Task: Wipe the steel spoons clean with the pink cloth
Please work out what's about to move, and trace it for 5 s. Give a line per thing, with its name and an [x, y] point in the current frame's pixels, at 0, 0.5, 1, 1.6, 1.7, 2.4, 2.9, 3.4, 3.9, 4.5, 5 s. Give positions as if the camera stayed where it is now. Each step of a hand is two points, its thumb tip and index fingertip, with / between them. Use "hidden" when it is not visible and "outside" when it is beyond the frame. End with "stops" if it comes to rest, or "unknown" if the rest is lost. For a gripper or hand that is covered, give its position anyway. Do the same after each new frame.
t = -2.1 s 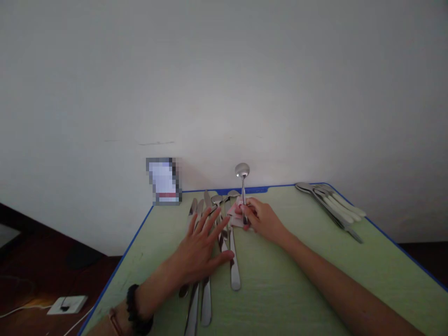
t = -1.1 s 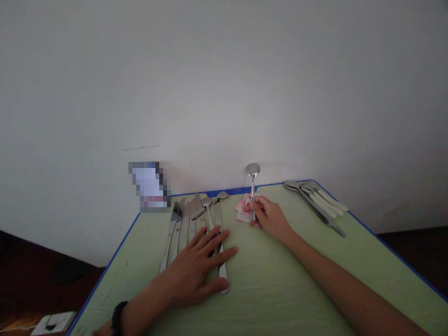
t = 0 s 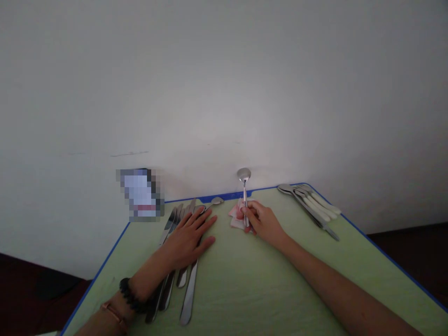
round steel spoon: [245, 197] [229, 209] [223, 225] [225, 228] [224, 229] [221, 229] [219, 227] [218, 228] [219, 228] [223, 228] [227, 228]
pink and white cloth: [238, 215] [238, 215] [239, 211] [257, 218] [256, 215] [248, 220] [250, 215] [248, 222] [239, 210] [241, 215] [245, 209]
left hand: [213, 239]/[218, 217] [226, 221]/[229, 212] [226, 216]/[228, 227] [228, 219]/[234, 222] [228, 220]/[234, 222] [227, 218]/[230, 222] [224, 216]/[228, 219] [223, 216]/[227, 221] [222, 215]/[226, 224] [229, 220]/[232, 226] [233, 223]/[235, 235]
right hand: [243, 209]/[242, 214] [235, 226]/[235, 230] [242, 215]/[238, 208] [262, 198]/[263, 189] [262, 198]/[263, 189] [246, 213]/[249, 199] [251, 205]/[258, 206] [250, 214]/[256, 210] [249, 213]/[244, 211] [243, 214]/[242, 200] [249, 203]/[248, 197]

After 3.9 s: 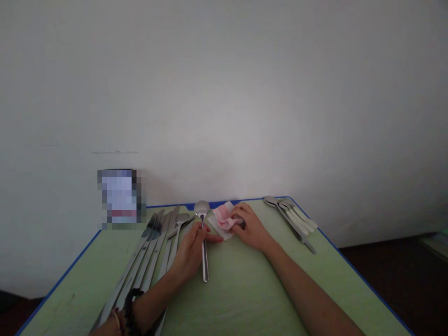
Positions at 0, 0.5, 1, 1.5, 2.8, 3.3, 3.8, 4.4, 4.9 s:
round steel spoon: [203, 237] [207, 238] [212, 238] [209, 233] [212, 234] [213, 235] [211, 235] [222, 237] [215, 224]
pink and white cloth: [225, 219] [227, 225] [232, 218] [228, 213] [227, 211] [227, 213] [226, 214] [235, 211] [232, 209]
left hand: [207, 224]/[210, 234] [214, 229]/[217, 236] [218, 232]/[219, 245] [213, 228]/[214, 235] [212, 229]/[215, 228] [215, 231]/[210, 228] [214, 229]/[208, 230] [221, 244]/[223, 242] [215, 233]/[219, 238]
right hand: [234, 223]/[230, 220] [229, 223]/[229, 209] [235, 213]/[235, 207] [230, 210]/[232, 203] [233, 208]/[228, 202] [240, 211]/[233, 212] [231, 225]/[229, 219] [236, 207]/[235, 206] [237, 208]/[235, 203]

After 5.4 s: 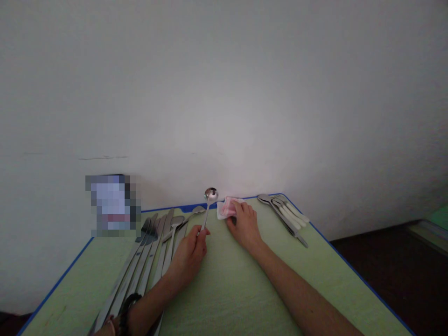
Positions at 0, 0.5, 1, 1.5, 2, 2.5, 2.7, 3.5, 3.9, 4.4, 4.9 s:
round steel spoon: [205, 220] [205, 222] [206, 221] [203, 219] [202, 220] [199, 217] [199, 217] [194, 215] [209, 224] [213, 233] [214, 231]
pink and white cloth: [228, 208] [225, 210] [223, 211] [221, 215] [215, 220] [218, 220] [218, 218] [213, 225] [221, 220] [236, 212] [234, 214]
left hand: [206, 229]/[209, 235] [206, 229]/[210, 233] [206, 229]/[210, 232] [204, 228]/[207, 233] [204, 228]/[208, 232] [201, 225]/[208, 236] [201, 224]/[208, 234] [198, 223]/[203, 232] [208, 231]/[213, 239] [211, 238]/[215, 242] [212, 238]/[216, 244]
right hand: [230, 218]/[229, 204] [232, 217]/[230, 215] [230, 213]/[225, 214] [225, 215]/[222, 206] [226, 217]/[217, 210] [229, 215]/[224, 209] [227, 212]/[223, 209] [224, 218]/[217, 227] [229, 211]/[229, 209] [247, 196]/[242, 198] unknown

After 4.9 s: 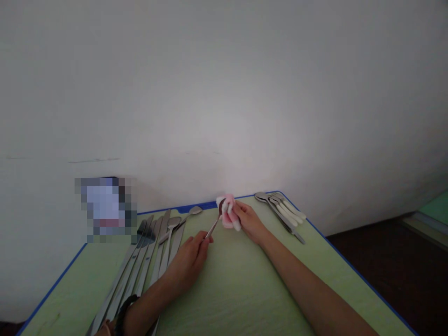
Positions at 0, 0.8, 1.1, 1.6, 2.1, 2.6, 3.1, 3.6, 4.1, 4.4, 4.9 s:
left hand: [208, 239]/[213, 244] [211, 241]/[213, 250] [215, 246]/[213, 257] [215, 245]/[215, 255] [214, 246]/[213, 258] stops

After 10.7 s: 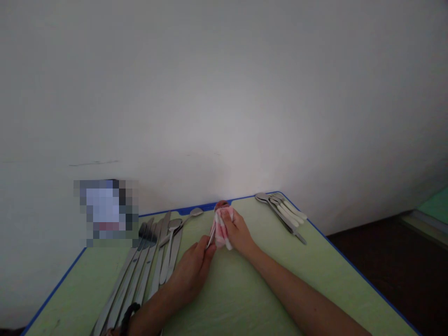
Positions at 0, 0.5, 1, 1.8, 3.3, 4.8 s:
round steel spoon: [211, 240] [211, 240] [213, 242] [213, 243] [215, 248] [215, 248]
left hand: [214, 244]/[215, 252] [214, 245]/[216, 250] [213, 247]/[214, 252] [216, 249]/[214, 257] [221, 255]/[213, 265] [220, 255]/[213, 265]

